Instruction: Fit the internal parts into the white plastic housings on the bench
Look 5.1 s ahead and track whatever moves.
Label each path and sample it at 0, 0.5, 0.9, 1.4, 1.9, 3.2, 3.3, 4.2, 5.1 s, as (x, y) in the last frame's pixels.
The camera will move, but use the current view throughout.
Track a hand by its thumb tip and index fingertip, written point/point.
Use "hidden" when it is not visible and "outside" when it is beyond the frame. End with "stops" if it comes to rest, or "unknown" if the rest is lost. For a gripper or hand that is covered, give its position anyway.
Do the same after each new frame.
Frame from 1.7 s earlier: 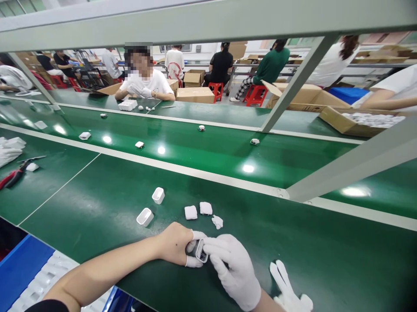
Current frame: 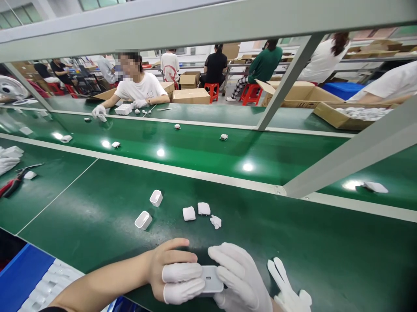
white plastic charger housing: (210, 279) (203, 269) (210, 275) (219, 218) (188, 162) (94, 146) stops
white plastic charger housing: (156, 198) (156, 198) (156, 198) (156, 198) (156, 198) (201, 239) (200, 240) (193, 240) (201, 244)
circuit board with white pad: (204, 208) (204, 208) (204, 208) (204, 208) (204, 208) (216, 235) (217, 234) (221, 224) (204, 242)
right hand: (218, 278)/(215, 269) (205, 278)/(207, 265) (210, 272)/(206, 251) (223, 237)/(224, 220) (221, 235)/(215, 221) (225, 231)/(205, 231) unknown

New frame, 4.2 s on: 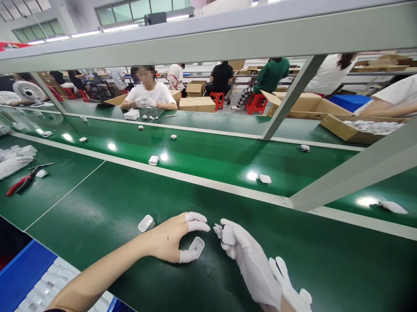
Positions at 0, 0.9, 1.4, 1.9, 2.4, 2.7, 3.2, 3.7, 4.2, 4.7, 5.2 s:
white plastic charger housing: (196, 248) (203, 253) (202, 252) (205, 252) (202, 252) stops
circuit board with white pad: (225, 233) (207, 252) (207, 250) (225, 234) (212, 250) (204, 250) (203, 250) (202, 249) (205, 248) stops
circuit board with white pad: (265, 179) (265, 179) (265, 179) (265, 179) (265, 179) (265, 179) (265, 179) (265, 179) (265, 179) (265, 179) (169, 160)
left hand: (196, 250)/(211, 231) (207, 269)/(212, 245) (206, 266)/(210, 241) (205, 270)/(210, 237) (206, 271)/(208, 243) (205, 270)/(205, 247) (204, 267)/(200, 250) (205, 269)/(205, 245) (206, 269)/(206, 244) (202, 272)/(202, 248) (176, 158)/(173, 154)
right hand: (233, 225)/(219, 224) (209, 253)/(207, 253) (208, 258)/(208, 238) (230, 231)/(228, 224) (208, 255)/(211, 235) (203, 255)/(201, 235) (203, 257)/(201, 234) (207, 258)/(201, 238) (205, 254)/(205, 236) (203, 254)/(200, 238) (205, 256)/(201, 239)

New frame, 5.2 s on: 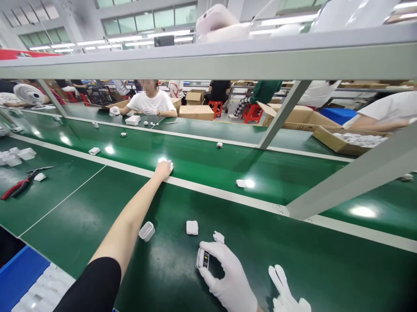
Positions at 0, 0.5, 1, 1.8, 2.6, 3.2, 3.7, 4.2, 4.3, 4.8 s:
white plastic charger housing: (201, 258) (203, 257) (202, 256) (202, 255) (200, 260) (203, 263) (200, 263) (201, 264) (200, 263) (208, 255)
circuit board with white pad: (170, 166) (173, 198) stops
left hand: (177, 165)/(174, 160) (173, 204)/(176, 191) (200, 271)/(208, 234) (201, 268)/(211, 233) (198, 275)/(214, 240) (198, 275)/(215, 243) (197, 276)/(216, 245) (199, 278)/(215, 245) (198, 278)/(215, 245) (207, 256)/(210, 246)
right hand: (205, 264)/(202, 246) (207, 261)/(206, 246) (205, 262)/(203, 245) (212, 268)/(205, 260) (205, 273)/(201, 278) (214, 267)/(207, 272) (206, 268)/(200, 267) (209, 282)/(201, 279) (205, 278)/(201, 280) (219, 273)/(217, 241)

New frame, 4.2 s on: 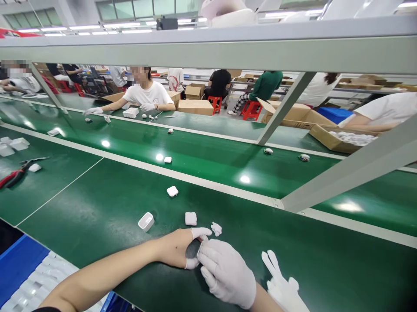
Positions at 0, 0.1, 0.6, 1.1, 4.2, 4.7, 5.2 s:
white plastic charger housing: (201, 251) (200, 251) (208, 242) (219, 263) hidden hidden (227, 292)
left hand: (198, 264)/(214, 234) (197, 264)/(214, 234) (207, 244)/(209, 235) (210, 249)/(234, 268) unknown
right hand: (208, 267)/(200, 265) (204, 264)/(200, 266) (218, 259)/(216, 230) (223, 276)/(216, 243) unknown

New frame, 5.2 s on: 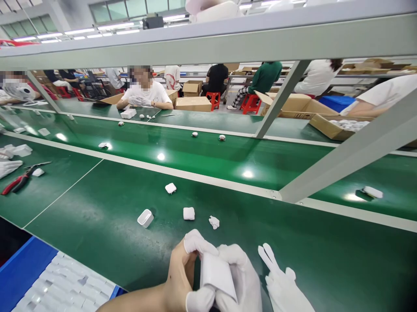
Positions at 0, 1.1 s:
white plastic charger housing: (217, 276) (213, 258)
left hand: (215, 294)/(211, 259) (214, 262)/(215, 266)
right hand: (204, 273)/(217, 273) (205, 253)/(204, 238)

